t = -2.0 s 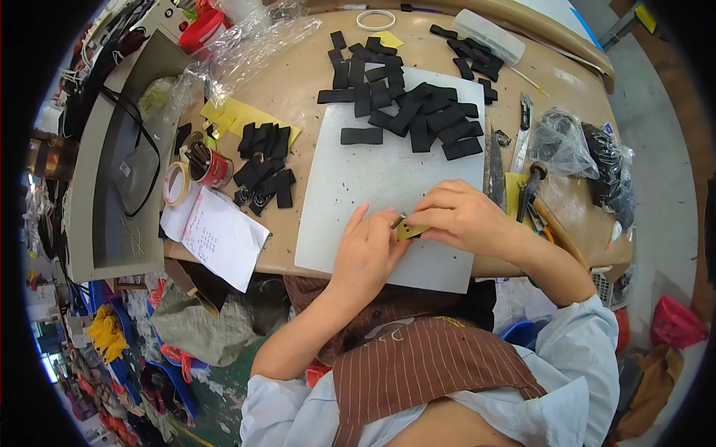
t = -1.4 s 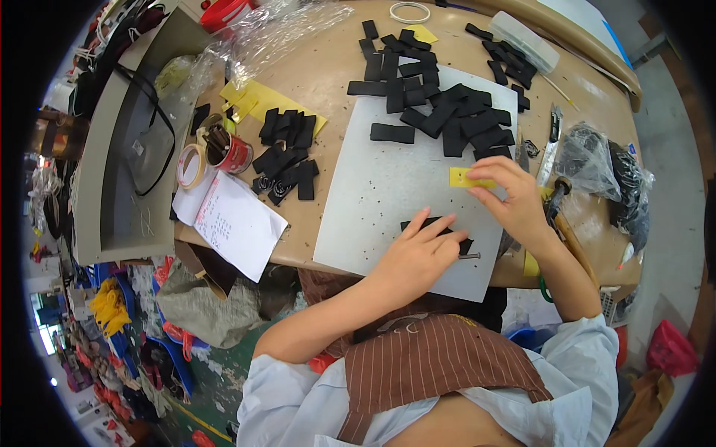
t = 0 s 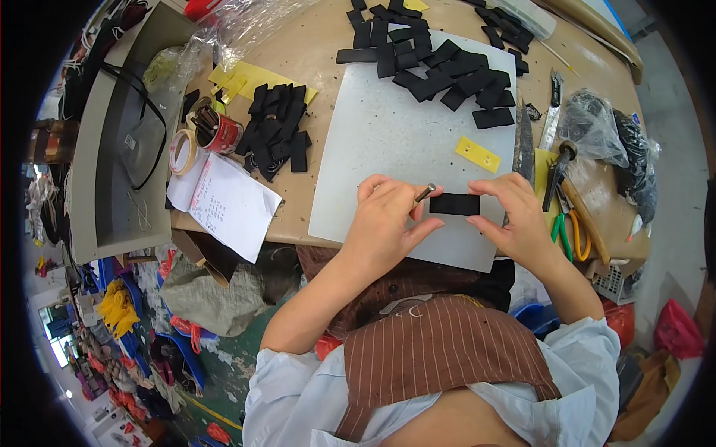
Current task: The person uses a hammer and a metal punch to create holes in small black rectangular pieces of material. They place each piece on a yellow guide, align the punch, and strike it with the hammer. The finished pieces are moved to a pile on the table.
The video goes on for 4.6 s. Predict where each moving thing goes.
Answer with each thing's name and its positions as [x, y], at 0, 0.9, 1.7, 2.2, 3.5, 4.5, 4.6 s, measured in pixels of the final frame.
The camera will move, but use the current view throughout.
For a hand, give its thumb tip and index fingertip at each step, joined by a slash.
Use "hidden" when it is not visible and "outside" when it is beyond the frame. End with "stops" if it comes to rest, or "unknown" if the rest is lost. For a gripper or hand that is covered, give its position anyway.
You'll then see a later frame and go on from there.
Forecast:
yellow template with holes: [478, 154] [478, 154] [476, 151] [447, 197] [450, 196] [461, 193] [461, 193]
metal hole punch: [424, 193] [429, 182] [429, 185] [426, 188] [426, 193] [446, 163] [447, 164]
left hand: [434, 226]/[407, 218] [431, 214]/[420, 200] [433, 212]/[418, 205] [433, 214]/[419, 201] [433, 214]/[422, 203] [443, 177]/[450, 171] [447, 179]/[453, 174]
right hand: [474, 221]/[474, 188] [478, 211]/[471, 187] [479, 157]/[479, 152] [455, 193]/[457, 194] [474, 206]/[463, 174] [475, 212]/[457, 204] [474, 211]/[457, 204]

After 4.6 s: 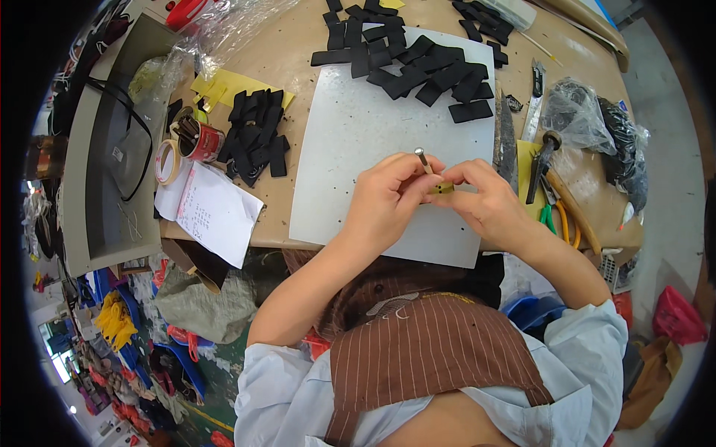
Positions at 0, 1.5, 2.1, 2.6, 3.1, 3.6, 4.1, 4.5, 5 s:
yellow template with holes: [441, 189] [444, 190] [429, 195] [430, 193] [429, 192] [425, 193] [430, 189] [427, 189] [441, 192]
metal hole punch: [424, 161] [425, 162] [409, 181] [405, 181] [409, 181] [406, 180] [402, 181] [407, 192] [431, 161]
wooden-handled hammer: [560, 187] [523, 175] [532, 189] stops
left hand: [425, 176]/[431, 170] [435, 178]/[432, 172] [411, 213]/[395, 201] [413, 212]/[389, 206] [413, 213]/[391, 206] [412, 211]/[392, 203] [411, 211]/[392, 201] [405, 210]/[398, 198] [436, 178]/[434, 177]
right hand: [456, 207]/[437, 200] [516, 196]/[518, 175] [458, 207]/[451, 192] [459, 201]/[448, 169] [462, 201]/[450, 173] [460, 202]/[448, 170] [456, 203]/[446, 169] [456, 205]/[447, 189] [460, 204]/[453, 195]

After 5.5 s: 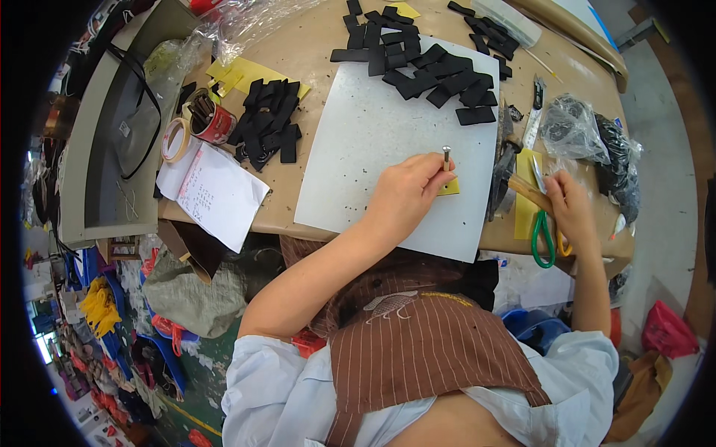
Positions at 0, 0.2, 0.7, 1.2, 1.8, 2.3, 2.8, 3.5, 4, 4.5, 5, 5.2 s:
yellow template with holes: [450, 187] [450, 187] [450, 187] [450, 187] [450, 187] [450, 187] [450, 187] [450, 187] [450, 187] [457, 182] [488, 139] [485, 142]
metal hole punch: [446, 159] [457, 159] [443, 153] [442, 161] [447, 166] [410, 153] [441, 175] [427, 182] [409, 156] [443, 189] [476, 225] [488, 238]
wooden-handled hammer: [529, 192] [535, 196] [595, 122] [535, 166] [554, 155] [505, 194] [594, 141] [538, 156] [563, 193] stops
black rectangular piece: hidden hidden hidden hidden hidden hidden hidden [450, 192] [450, 192] [455, 196] [475, 198] [464, 190]
left hand: [449, 173]/[445, 168] [456, 176]/[451, 167] [450, 177]/[442, 166] [449, 179]/[433, 174] [452, 182]/[437, 176] [426, 172]/[422, 170] [435, 184]/[426, 180] [432, 186]/[412, 183] [417, 190]/[404, 170] [434, 209]/[435, 186] [449, 220]/[448, 215] [463, 222]/[462, 215]
right hand: [540, 192]/[547, 191] [547, 212]/[550, 203] [610, 160]/[586, 166] [538, 193]/[546, 200] [560, 178]/[565, 183] [510, 214]/[527, 212] [617, 177]/[590, 173] [549, 174]/[549, 181] [510, 189]/[514, 166] [466, 195]/[459, 184] [503, 150]/[498, 139] [500, 151]/[495, 142]

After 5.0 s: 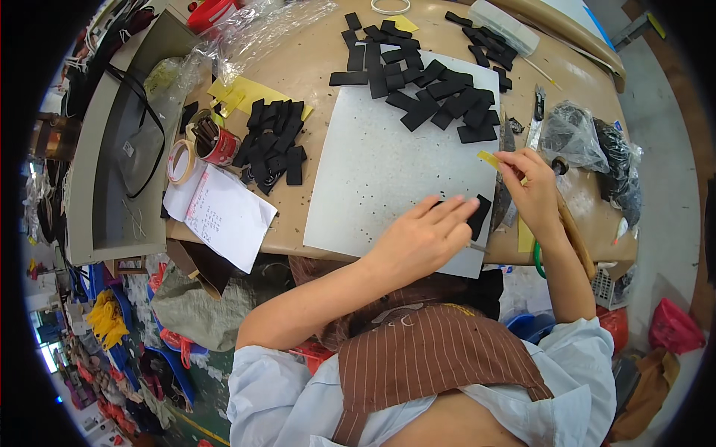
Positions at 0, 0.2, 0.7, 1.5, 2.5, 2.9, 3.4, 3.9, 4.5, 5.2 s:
yellow template with holes: [489, 159] [485, 161] [452, 170] [396, 187] stops
metal hole punch: [480, 241] [492, 253] hidden hidden [400, 211] [410, 210] [420, 210] [420, 251] [424, 249] [431, 257]
black rectangular piece: [478, 216] [467, 207] [366, 155] [236, 105] stops
black rectangular piece: [420, 114] [420, 114] [420, 114] [418, 113] [438, 214] stops
left hand: [453, 238]/[451, 233] [466, 238]/[466, 231] [270, 154]/[266, 133] [416, 133]/[394, 120] [419, 240]/[388, 230] [418, 234]/[401, 223] [419, 234]/[414, 213] [402, 243]/[404, 239] [408, 236]/[407, 237] [406, 249]/[402, 254]
right hand: [503, 165]/[499, 154] [500, 166]/[496, 157] [430, 236]/[431, 234] [416, 197]/[410, 184] [465, 225]/[453, 195] [461, 225]/[448, 196] [463, 226]/[451, 187] [461, 225]/[455, 216] [460, 226]/[454, 204] [465, 226]/[457, 216]

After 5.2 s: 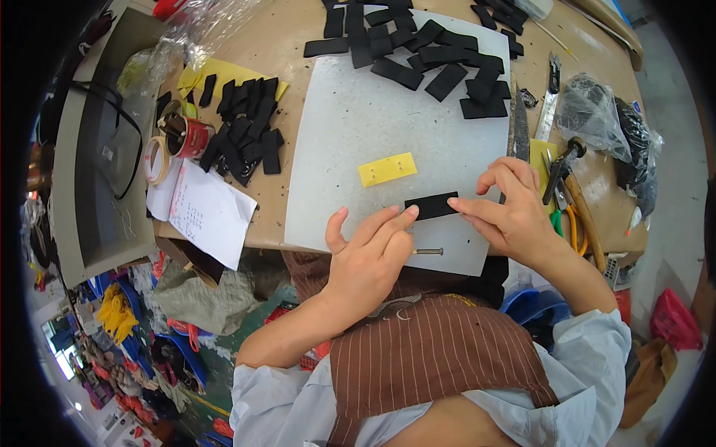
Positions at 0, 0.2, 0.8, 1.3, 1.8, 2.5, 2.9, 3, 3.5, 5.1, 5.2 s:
yellow template with holes: [387, 169] [387, 169] [380, 152] [428, 208] [432, 210] [434, 207] [435, 214] [450, 212] [427, 232] stops
metal hole punch: [428, 251] [429, 249] [432, 242] [393, 210] [415, 185] [406, 207] [409, 160] [435, 167] [439, 166] [404, 174] [405, 175]
wooden-handled hammer: [576, 190] [576, 190] [576, 190] [576, 190] [576, 190] [576, 190] [576, 190] [576, 190] [580, 187] [515, 206] [517, 207]
black rectangular piece: [432, 206] [429, 206] [431, 208] [447, 195] stops
left hand: [401, 241]/[396, 250] [401, 241]/[396, 247] [406, 239]/[400, 240] [393, 235]/[382, 227] [418, 221]/[403, 208] [413, 225]/[400, 210] [419, 185]/[420, 177] [435, 187]/[436, 184] [444, 186]/[441, 183] [420, 189]/[417, 184] [416, 190]/[414, 185]
right hand: [469, 216]/[459, 205] [469, 214]/[460, 203] [406, 155]/[403, 145] [438, 196]/[442, 195] [454, 186]/[452, 177] [462, 218]/[454, 209] [469, 219]/[449, 213] [469, 217]/[448, 211] [583, 195]/[587, 189] [518, 229]/[539, 224] [519, 228]/[541, 224]

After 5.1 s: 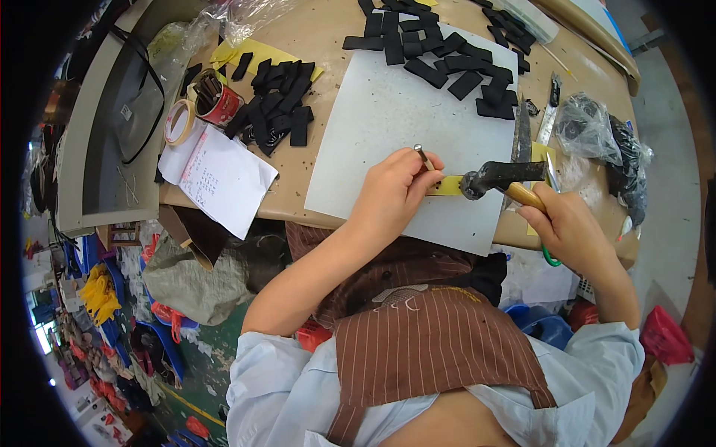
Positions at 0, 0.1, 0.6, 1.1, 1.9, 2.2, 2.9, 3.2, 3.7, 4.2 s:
yellow template with holes: [446, 186] [446, 186] [446, 186] [446, 186] [446, 186] [457, 154] [466, 136] stops
metal hole punch: [424, 158] [425, 158] [434, 162] [444, 167] [437, 163] [424, 173] [431, 162] [435, 157] [410, 176] [424, 173]
wooden-handled hammer: [520, 192] [522, 192] [540, 181] [679, 197] [580, 194] stops
black rectangular piece: [463, 174] [463, 174] [463, 174] [463, 174] [463, 174] [441, 172] hidden hidden hidden hidden
black rectangular piece: [393, 48] [393, 48] [393, 48] [393, 48] [393, 48] [393, 48] [372, 28] [445, 184] stops
left hand: [437, 172]/[435, 168] [434, 172]/[432, 168] [445, 184]/[436, 175] [445, 183]/[434, 179] [437, 192]/[431, 175] [421, 190]/[416, 173] [391, 65]/[373, 56] [430, 204]/[413, 181] [426, 214]/[398, 199] [423, 206]/[423, 180]
right hand: [523, 212]/[541, 211] [524, 210]/[542, 210] [559, 202]/[556, 173] unknown

